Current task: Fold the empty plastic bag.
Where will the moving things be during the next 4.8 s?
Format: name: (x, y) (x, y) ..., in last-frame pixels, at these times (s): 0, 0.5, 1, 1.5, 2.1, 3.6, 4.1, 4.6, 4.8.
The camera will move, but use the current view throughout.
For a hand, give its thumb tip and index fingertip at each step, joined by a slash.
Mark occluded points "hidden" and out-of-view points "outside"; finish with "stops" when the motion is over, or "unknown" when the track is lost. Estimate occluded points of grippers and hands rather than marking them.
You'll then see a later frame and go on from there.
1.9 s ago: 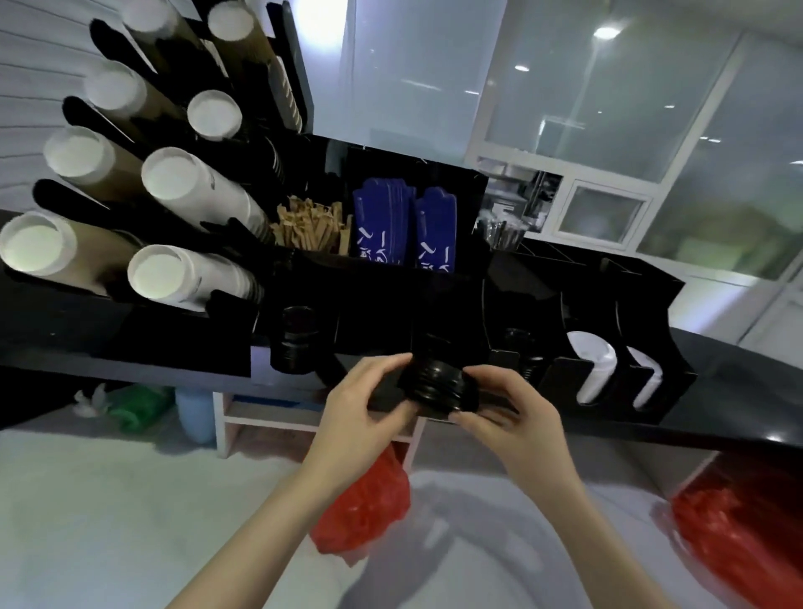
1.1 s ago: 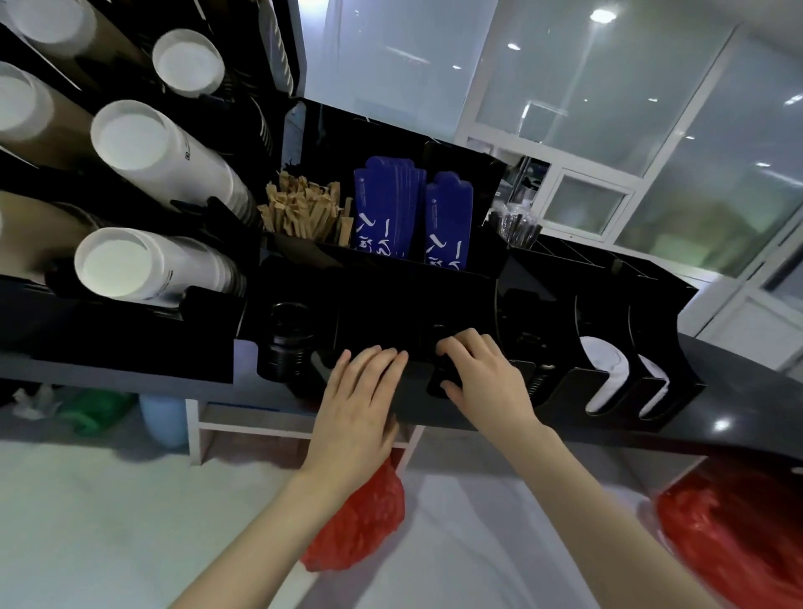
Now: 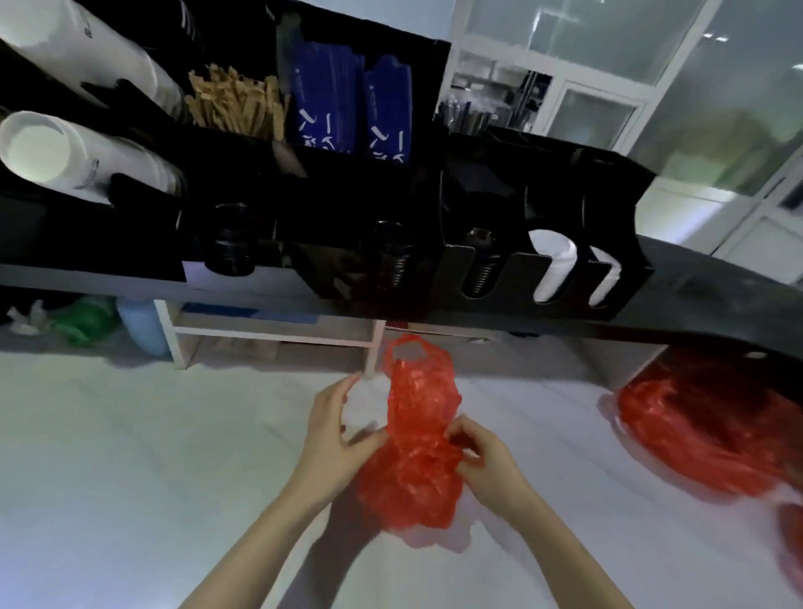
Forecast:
red plastic bag: (414, 446) (617, 533) (649, 535) (601, 522) (613, 567) (695, 407) (567, 503) (618, 513) (610, 506)
left hand: (387, 429)/(362, 375) (561, 467)/(552, 471) (553, 468)/(537, 465) (476, 471)/(479, 469) (571, 498)/(526, 466) (601, 375)/(593, 369) (541, 574)/(521, 574) (572, 558)/(566, 530) (563, 543)/(567, 512)
right hand: (464, 470)/(443, 450) (728, 529)/(718, 512) outside (748, 561)/(740, 534) outside/(721, 534) outside (678, 582)/(675, 528) outside/(646, 604) (674, 587)/(662, 550)

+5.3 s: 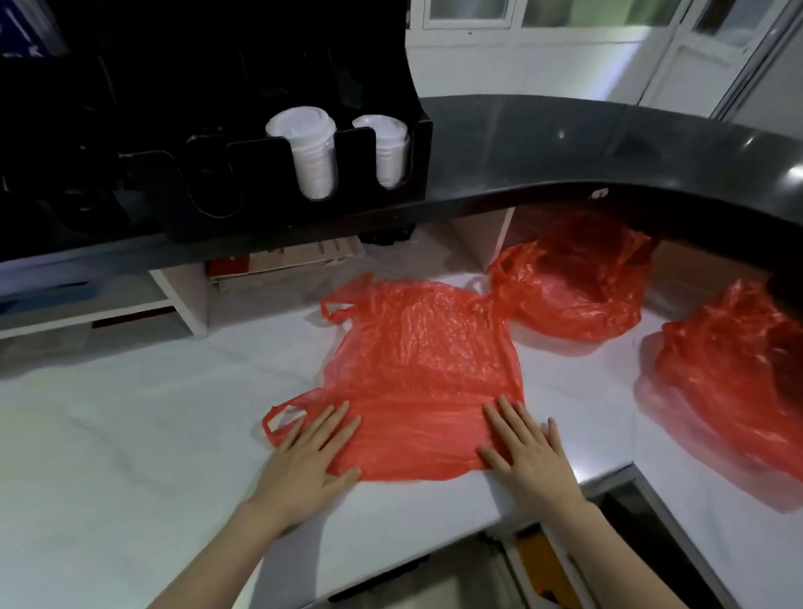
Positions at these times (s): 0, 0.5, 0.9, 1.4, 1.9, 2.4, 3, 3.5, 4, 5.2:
red plastic bag: (573, 276) (573, 276) (573, 276) (573, 276) (573, 276) (573, 276) (573, 276) (573, 276) (572, 280) (402, 329)
left hand: (357, 472)/(357, 420) (392, 372)/(401, 341) (372, 379)/(363, 349) (404, 351)/(399, 324) (380, 314)/(371, 287) (358, 436)/(362, 396) (331, 470)/(332, 422) (391, 371)/(397, 360) (504, 313)/(529, 281) (282, 330)/(286, 315)
right hand: (488, 447)/(491, 401) (432, 366)/(440, 340) (441, 372)/(450, 348) (431, 336)/(433, 309) (453, 314)/(468, 295) (411, 414)/(429, 379) (401, 461)/(414, 409) (501, 377)/(511, 345) (593, 343)/(590, 324) (529, 328)/(510, 294)

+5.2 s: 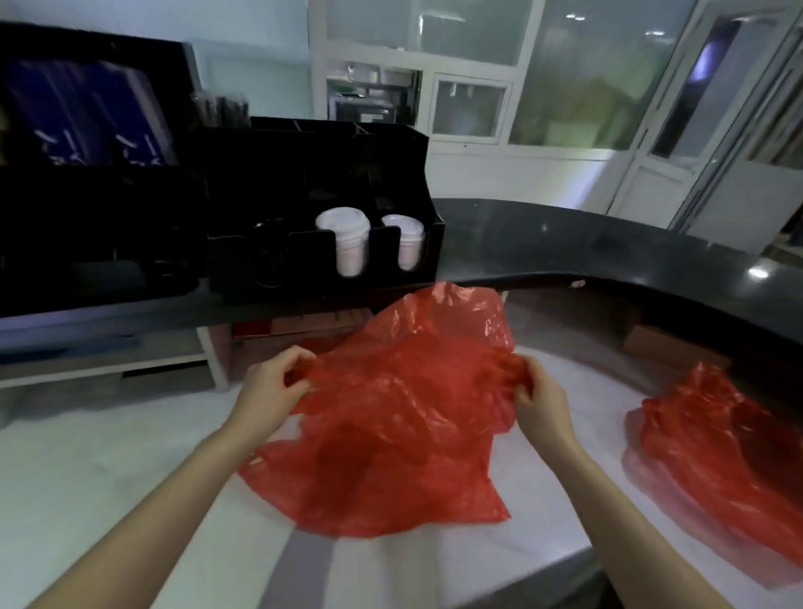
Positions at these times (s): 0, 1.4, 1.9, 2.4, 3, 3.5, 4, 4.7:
red plastic bag: (414, 389) (388, 451) (399, 454) (404, 451) (391, 443) (385, 446) stops
left hand: (313, 384)/(322, 370) (303, 450)/(311, 410) (354, 377)/(348, 368) (331, 328)/(333, 353) (346, 326)/(313, 330) (408, 439)/(400, 412) (368, 415)/(368, 395) (314, 476)/(319, 458)
right hand: (525, 393)/(507, 363) (482, 398)/(484, 395) (457, 371)/(456, 377) (493, 355)/(485, 356) (488, 370)/(483, 370) (442, 387)/(440, 362) (466, 384)/(460, 374) (454, 463)/(443, 419)

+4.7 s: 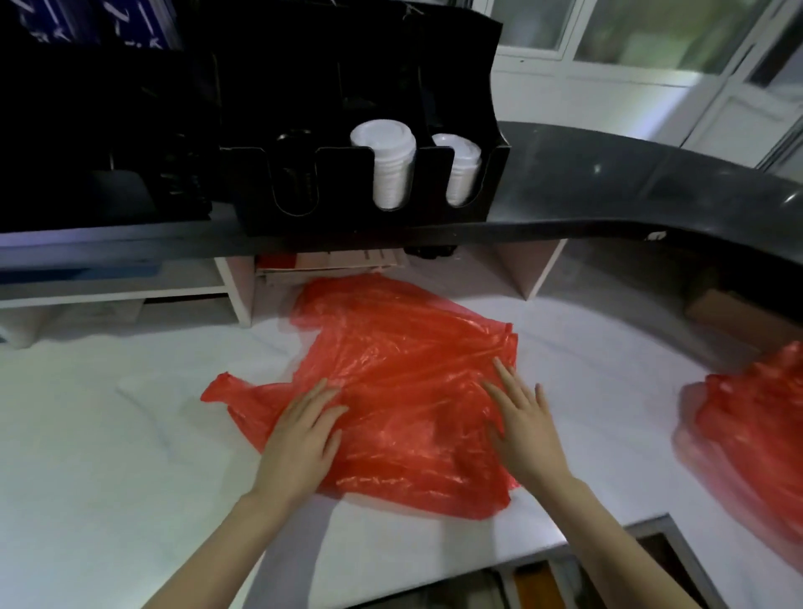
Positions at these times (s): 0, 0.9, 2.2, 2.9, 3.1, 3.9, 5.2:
red plastic bag: (755, 433) (755, 433) outside outside outside (724, 388) (731, 407)
left hand: (339, 427)/(344, 407) (327, 414)/(317, 381) outside/(799, 474) outside outside (666, 329)/(662, 336) (609, 288)/(602, 268)
right hand: (489, 426)/(481, 378) (460, 448)/(479, 403) outside outside outside outside outside

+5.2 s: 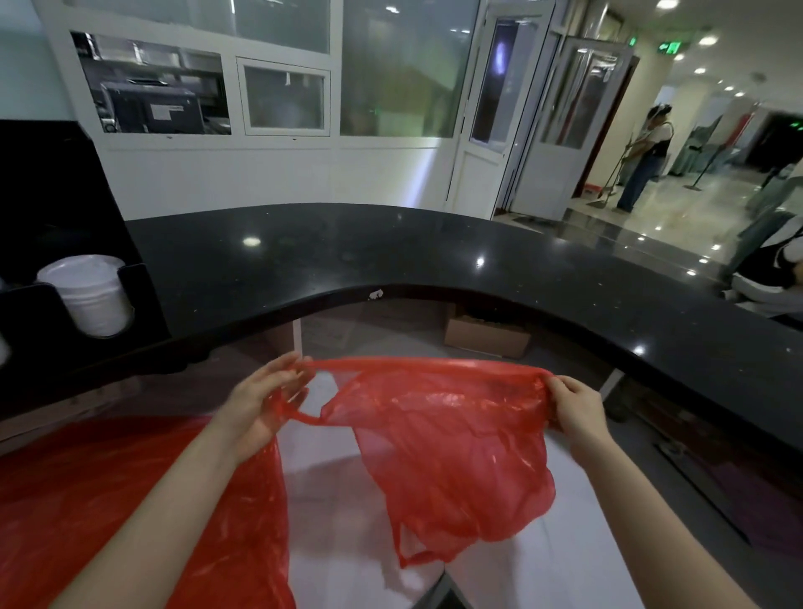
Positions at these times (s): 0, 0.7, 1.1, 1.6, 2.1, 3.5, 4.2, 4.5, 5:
red plastic bag: (445, 446) (462, 441) (462, 436) (446, 441) (434, 437) (445, 454) (452, 427) (454, 430) (478, 452)
left hand: (304, 375)/(302, 353) (419, 517)/(403, 457) (427, 450)/(418, 444) (390, 464)/(400, 479) (270, 461)/(280, 457) (384, 388)/(387, 375) (384, 360)/(386, 346) (431, 418)/(424, 388) (410, 421)/(406, 408)
right hand: (548, 380)/(535, 385) (586, 477)/(581, 460) (518, 462)/(525, 454) (499, 455)/(501, 460) (564, 506)/(564, 503) (508, 423)/(506, 407) (534, 389)/(534, 383) (483, 410)/(487, 394) (526, 428)/(537, 402)

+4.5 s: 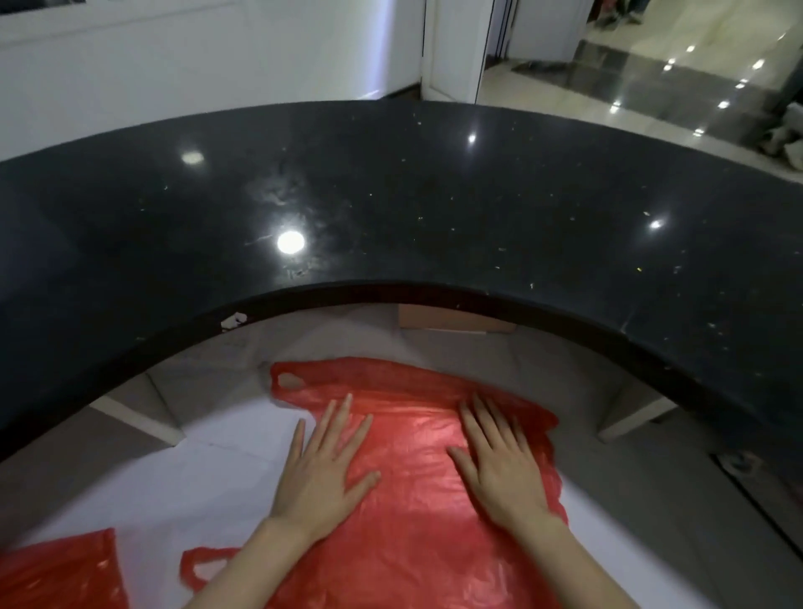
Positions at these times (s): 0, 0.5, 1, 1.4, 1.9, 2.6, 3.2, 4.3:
red plastic bag: (412, 483) (447, 520) (391, 561) outside outside outside outside outside
left hand: (376, 473)/(367, 417) (327, 525)/(319, 500) outside/(251, 598) outside outside outside outside outside
right hand: (453, 446)/(463, 408) (519, 470)/(536, 420) (481, 511)/(471, 474) (275, 606)/(261, 553) outside outside outside outside

